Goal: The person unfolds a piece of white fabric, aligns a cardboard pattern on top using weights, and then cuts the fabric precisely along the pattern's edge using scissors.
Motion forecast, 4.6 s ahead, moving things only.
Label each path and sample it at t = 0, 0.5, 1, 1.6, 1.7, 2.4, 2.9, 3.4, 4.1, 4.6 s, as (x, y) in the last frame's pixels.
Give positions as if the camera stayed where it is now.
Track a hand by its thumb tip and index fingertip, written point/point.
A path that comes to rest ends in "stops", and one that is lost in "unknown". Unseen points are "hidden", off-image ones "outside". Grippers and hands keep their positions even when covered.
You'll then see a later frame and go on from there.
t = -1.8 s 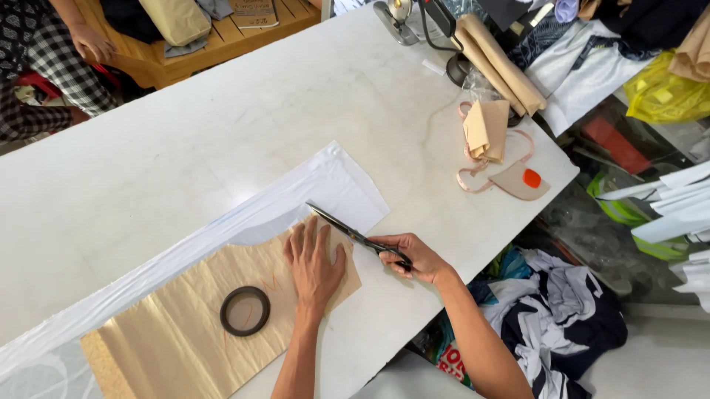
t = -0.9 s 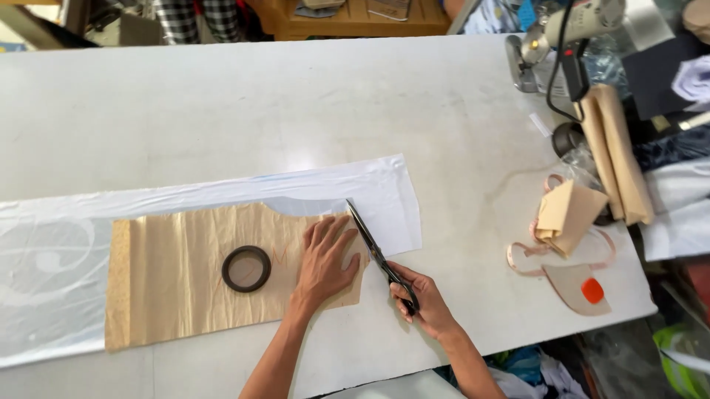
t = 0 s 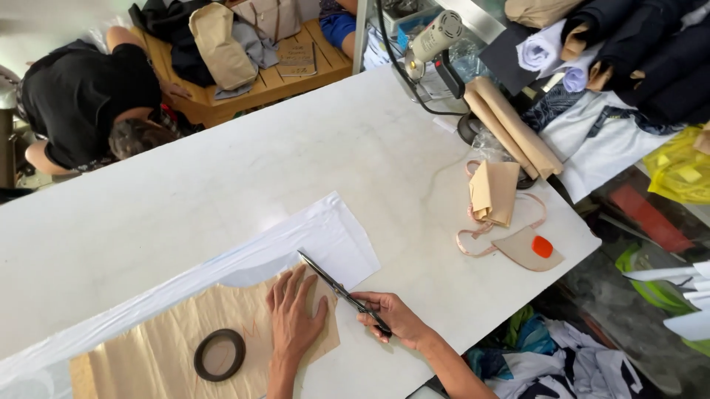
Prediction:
black tailor's scissors: (344, 293) (383, 295) (425, 271) (426, 258) (425, 251) stops
left hand: (322, 298)/(315, 277) (323, 297)/(318, 277) (323, 299)/(317, 280) (323, 300)/(316, 280) (323, 300)/(316, 281) (322, 299)/(314, 281) (323, 301)/(315, 280) (326, 297)/(318, 276) (326, 296)/(318, 275) (334, 297)/(329, 294)
right hand: (357, 317)/(347, 296) (399, 319)/(386, 294) (419, 305)/(435, 279) (429, 298)/(435, 264) (430, 298)/(436, 263) (429, 297)/(435, 266) (424, 295)/(430, 268) (425, 291)/(431, 267) stops

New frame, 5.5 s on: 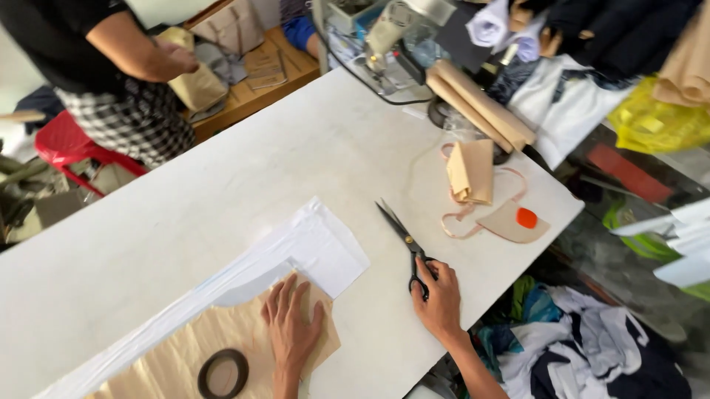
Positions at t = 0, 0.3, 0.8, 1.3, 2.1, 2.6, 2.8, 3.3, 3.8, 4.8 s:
black tailor's scissors: (410, 242) (410, 242) (410, 242) (410, 242) (410, 242) (410, 242) (410, 242) (406, 243) (415, 248) (340, 237)
small piece of white fabric: (326, 246) (326, 246) (322, 246) (326, 249) (320, 242) (298, 226) stops
left hand: (317, 306)/(308, 287) (321, 307)/(310, 288) (319, 309)/(299, 283) (319, 308)/(303, 284) (302, 308)/(288, 294) (300, 310)/(286, 295) (301, 311)/(288, 295) (303, 312)/(290, 296) (303, 309)/(291, 295) (292, 310)/(279, 299)
right hand: (415, 281)/(417, 258) (421, 285)/(419, 266) (323, 299)/(319, 296) (322, 301)/(317, 295) (335, 273)/(328, 261) (317, 213)/(314, 201) (399, 251)/(398, 241) (415, 287)/(416, 253) (428, 287)/(424, 252) (368, 223)/(349, 227)

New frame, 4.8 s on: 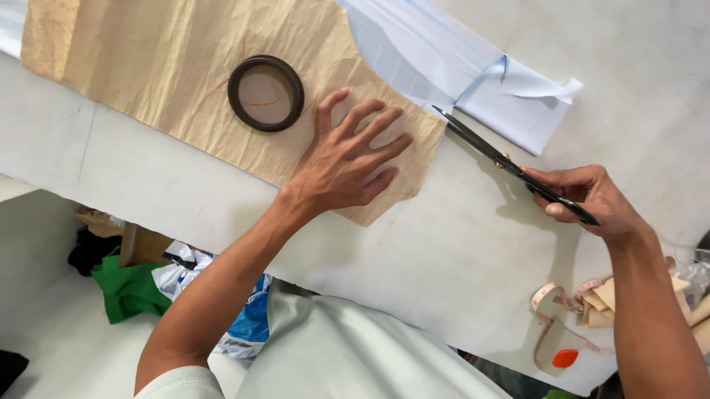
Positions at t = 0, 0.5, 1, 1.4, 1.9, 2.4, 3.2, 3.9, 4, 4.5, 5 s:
black tailor's scissors: (505, 163) (503, 157) (504, 152) (493, 152) (482, 149) (476, 145) (460, 137) (455, 137) (453, 136) (443, 136) (449, 172)
left hand: (394, 162)/(407, 140) (394, 160)/(408, 137) (394, 159)/(408, 136) (393, 157)/(409, 135) (393, 155)/(409, 132) (392, 155)/(407, 132) (394, 155)/(406, 130) (368, 121)/(366, 74) (369, 121)/(358, 66) (334, 72)/(350, 57) (340, 74)/(348, 61)
right hand: (548, 213)/(526, 174) (546, 206)/(524, 163) (547, 203)/(527, 161) (534, 205)/(517, 160) (520, 205)/(508, 159) (512, 203)/(501, 157) (491, 199)/(483, 153) (485, 201)/(478, 152) (482, 201)/(475, 154) (465, 206)/(463, 159) (442, 210)/(447, 165)

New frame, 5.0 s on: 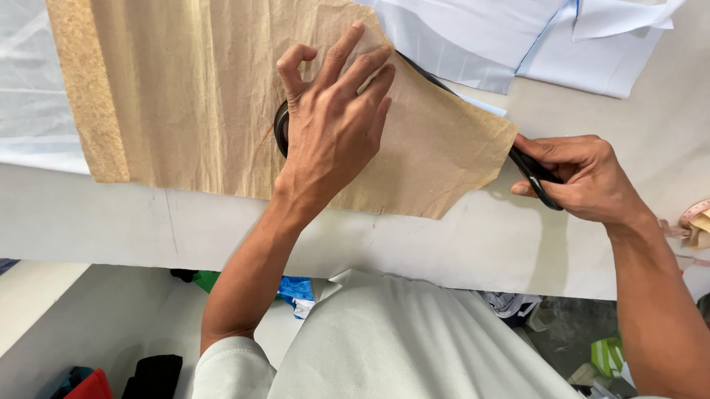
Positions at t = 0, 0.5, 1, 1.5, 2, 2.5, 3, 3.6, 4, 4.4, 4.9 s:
black tailor's scissors: (521, 155) (482, 122) (461, 125) (450, 125) (437, 120) (420, 115) (404, 103) (393, 74) (397, 64) (550, 144) (579, 278)
small piece of white fabric: (581, 42) (581, 42) (581, 42) (581, 42) (581, 42) (581, 42) (581, 42) (581, 42) (581, 42) (581, 42) (451, 216)
left hand: (379, 89)/(386, 76) (376, 89)/(386, 78) (370, 87)/(385, 79) (356, 89)/(360, 73) (364, 90)/(362, 75) (368, 87)/(365, 74) (360, 80)/(364, 73) (368, 87)/(366, 75) (382, 91)/(373, 75) (491, 12)/outside (371, 282)/(334, 289)
right hand: (516, 189)/(513, 138) (490, 189)/(493, 161) (466, 195)/(480, 140) (470, 191)/(465, 144) (448, 189)/(448, 142) (419, 187)/(431, 136) (382, 179)/(413, 129) (360, 154)/(400, 101) (377, 147)/(399, 100) (484, 209)/(537, 164) (534, 305)/(568, 290)

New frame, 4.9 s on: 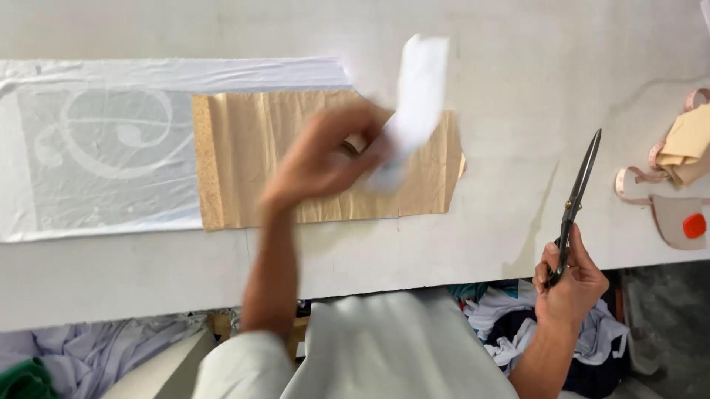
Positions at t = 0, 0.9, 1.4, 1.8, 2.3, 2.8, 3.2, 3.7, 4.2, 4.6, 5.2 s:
black tailor's scissors: (572, 206) (426, 83) (415, 81) (411, 79) (393, 74) (374, 77) (358, 77) (337, 78) (317, 77) (303, 78) (275, 78)
left hand: (386, 146)/(370, 158) (202, 250)/(215, 278) (202, 248)/(215, 278) (203, 249)/(215, 276) (204, 248)/(215, 275) (202, 248)/(214, 275) (203, 248)/(215, 275) (201, 248)/(213, 274) (199, 249)/(211, 274) (197, 250)/(210, 273) (195, 253)/(207, 275)
right hand: (553, 243)/(573, 222) (472, 93)/(440, 81) (457, 96)/(432, 78) (453, 95)/(430, 77) (433, 91)/(412, 72) (416, 93)/(393, 75) (399, 93)/(377, 73) (377, 94)/(354, 76) (355, 94)/(333, 74) (342, 94)/(322, 74) (316, 93)/(297, 75)

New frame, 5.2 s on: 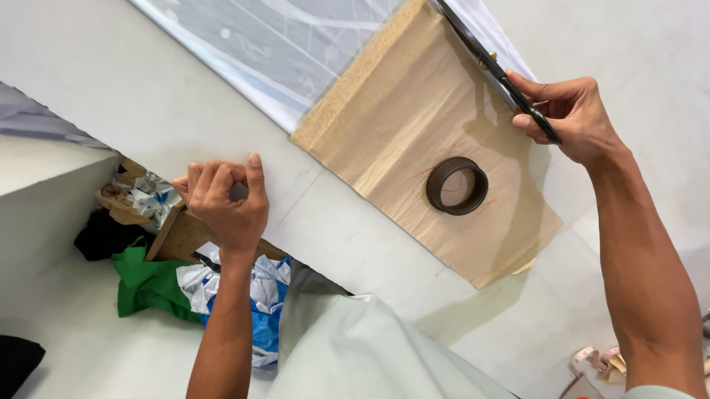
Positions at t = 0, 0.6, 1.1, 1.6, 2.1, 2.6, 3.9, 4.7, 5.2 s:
black tailor's scissors: (489, 62) (475, 43) (458, 21) outside outside outside outside outside outside
left hand: (254, 155)/(247, 187) (249, 155)/(246, 188) (248, 154)/(241, 189) (247, 153)/(239, 186) (246, 153)/(236, 185) (247, 150)/(235, 184) outside/(37, 62) outside/(23, 61) (43, 17)/(40, 77)
right hand: (515, 122)/(507, 80) (495, 105)/(491, 62) (482, 85)/(474, 43) (466, 59)/(458, 16) (447, 33)/outside (427, 10)/outside outside outside (391, 108)/(445, 33)

